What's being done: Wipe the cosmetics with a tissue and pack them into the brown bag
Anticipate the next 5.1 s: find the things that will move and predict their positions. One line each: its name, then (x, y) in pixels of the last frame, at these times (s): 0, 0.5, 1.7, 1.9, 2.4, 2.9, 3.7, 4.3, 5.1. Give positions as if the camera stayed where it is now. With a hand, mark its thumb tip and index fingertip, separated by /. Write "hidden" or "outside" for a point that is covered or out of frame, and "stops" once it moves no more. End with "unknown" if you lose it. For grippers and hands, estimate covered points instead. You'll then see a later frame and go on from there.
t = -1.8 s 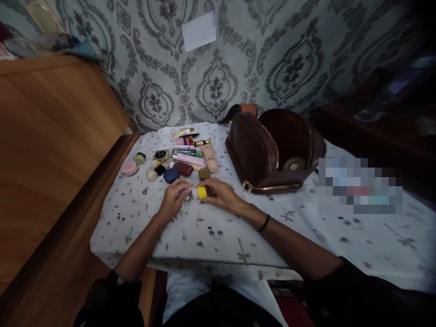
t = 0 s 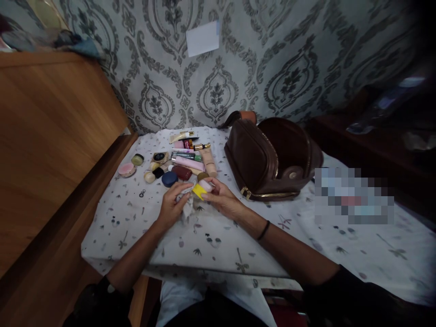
small yellow and white jar: (202, 189) (205, 186) (295, 169) (324, 133) (287, 156) hidden hidden hidden hidden
white tissue: (187, 201) (189, 204) (220, 213) (274, 205) hidden hidden hidden hidden hidden
left hand: (190, 193)/(194, 185) (192, 198)/(198, 193) (230, 211)/(232, 204) (291, 203)/(288, 174) (300, 204)/(310, 190) (294, 211)/(304, 195) (293, 213)/(301, 194) (291, 214)/(300, 196) (289, 214)/(298, 197)
right hand: (200, 196)/(202, 184) (199, 195)/(202, 180) (286, 178)/(285, 154) (312, 141)/(318, 122) (291, 165)/(278, 155) (284, 175)/(273, 174) (281, 179)/(275, 170) (279, 178)/(268, 155) (283, 180)/(267, 152)

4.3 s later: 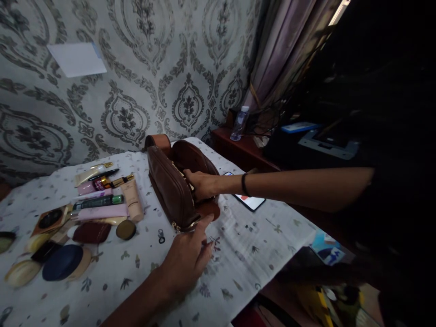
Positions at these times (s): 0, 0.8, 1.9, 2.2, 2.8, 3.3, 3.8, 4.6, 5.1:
round pink compact: outside outside outside outside outside outside outside outside (13, 283)
left hand: (210, 243)/(213, 217) (209, 244)/(212, 217) (209, 244)/(212, 216) (208, 243)/(211, 216) (208, 244)/(212, 216) (207, 243)/(212, 217) (197, 260)/(202, 228) outside/(12, 277) outside
right hand: (195, 203)/(183, 179) (198, 205)/(180, 177) (192, 192)/(191, 189) (198, 207)/(186, 183) (196, 202)/(185, 184) (224, 205)/(217, 208) (196, 189)/(195, 189) unknown

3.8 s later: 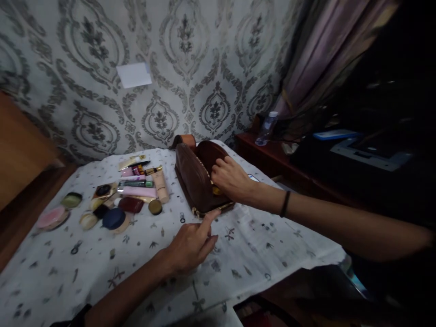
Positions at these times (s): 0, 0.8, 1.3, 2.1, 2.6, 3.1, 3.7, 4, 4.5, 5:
white tissue: hidden (76, 254) (54, 213) (132, 237) (131, 254) (136, 247) (126, 271) (127, 273) (132, 249) (128, 243)
round pink compact: (52, 218) (52, 218) (80, 228) (141, 249) (143, 244) (147, 244) (139, 245) (138, 246) (146, 248) (144, 251)
left hand: (213, 237)/(220, 213) (76, 225)/(85, 221) (68, 213)/(56, 209) (134, 246)/(132, 225) (126, 267)/(133, 252) (132, 240)/(135, 236) (124, 265)/(123, 274) (122, 265)/(123, 273) (149, 260)/(138, 241) (136, 251)/(137, 242)

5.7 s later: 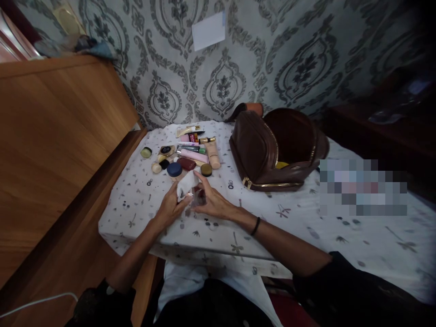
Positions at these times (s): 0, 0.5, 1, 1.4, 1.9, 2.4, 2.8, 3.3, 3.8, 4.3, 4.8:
white tissue: (187, 185) (191, 186) (195, 187) (206, 192) (190, 194) (179, 186) (184, 185) (185, 183) (193, 177) (195, 176) (183, 165)
round pink compact: (198, 195) (199, 191) (203, 191) (202, 179) (200, 182) (196, 188) (199, 182) (199, 187) (201, 182) (206, 180) (204, 181)
right hand: (190, 210)/(193, 170) (191, 200)/(192, 178) (195, 194)/(194, 183) (207, 179)/(201, 176) (208, 185)/(200, 180) (206, 189)/(197, 181) (205, 175)/(201, 178) (203, 185)/(199, 178) (206, 177)/(203, 175) (209, 173)/(203, 173) (208, 173)/(196, 175)

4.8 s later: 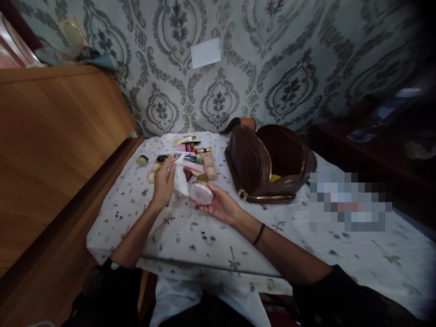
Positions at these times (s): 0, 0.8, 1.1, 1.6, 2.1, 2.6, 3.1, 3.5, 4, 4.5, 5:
white tissue: (180, 176) (190, 189) (187, 197) (202, 198) (188, 197) (196, 196) (191, 198) (195, 197) (192, 206) (193, 206) (197, 198)
round pink compact: (201, 193) (202, 192) (199, 197) (202, 203) (197, 198) (202, 199) (202, 198) (204, 199) stops
left hand: (177, 165)/(180, 163) (184, 195)/(195, 182) (184, 196)/(193, 188) (186, 204)/(203, 197) (184, 198)/(191, 190) (185, 205)/(199, 192) (183, 206)/(194, 191) (185, 208)/(198, 192) (183, 208)/(195, 193) (185, 213)/(195, 194) (185, 208)/(199, 191)
right hand: (205, 185)/(193, 185) (198, 199)/(193, 187) (193, 205)/(192, 200) (191, 206)/(200, 209) (194, 205)/(191, 191) (195, 204)/(194, 197) (197, 205)/(195, 195) (197, 205)/(195, 192) (197, 205)/(195, 194) (200, 206)/(199, 193) (198, 206)/(200, 197)

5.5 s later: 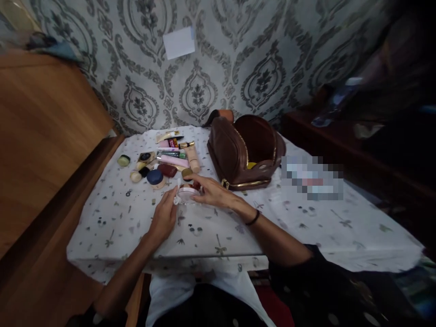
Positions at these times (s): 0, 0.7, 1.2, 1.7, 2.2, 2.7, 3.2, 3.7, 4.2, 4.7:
white tissue: (178, 193) (180, 183) (185, 186) (194, 189) (182, 202) (188, 192) (181, 195) (181, 205) (192, 191) (224, 148)
round pink compact: (189, 189) (189, 183) (194, 178) (198, 186) (189, 185) (193, 185) (191, 191) (194, 177) (210, 173) (259, 110)
left hand: (174, 202)/(180, 185) (174, 197)/(178, 179) (194, 211)/(204, 200) (181, 201)/(193, 187) (187, 202)/(186, 202) (185, 202)/(193, 195) (174, 184)/(170, 185) (183, 183)/(184, 169) (205, 173)/(204, 172) (237, 143)/(241, 138)
right hand: (191, 198)/(183, 182) (188, 185)/(190, 179) (197, 173)/(190, 182) (194, 180)/(187, 190) (186, 197)/(184, 180) (183, 200)/(187, 178) (183, 204)/(184, 180) (204, 164)/(188, 174) (211, 177)/(211, 177) (264, 110)/(262, 99)

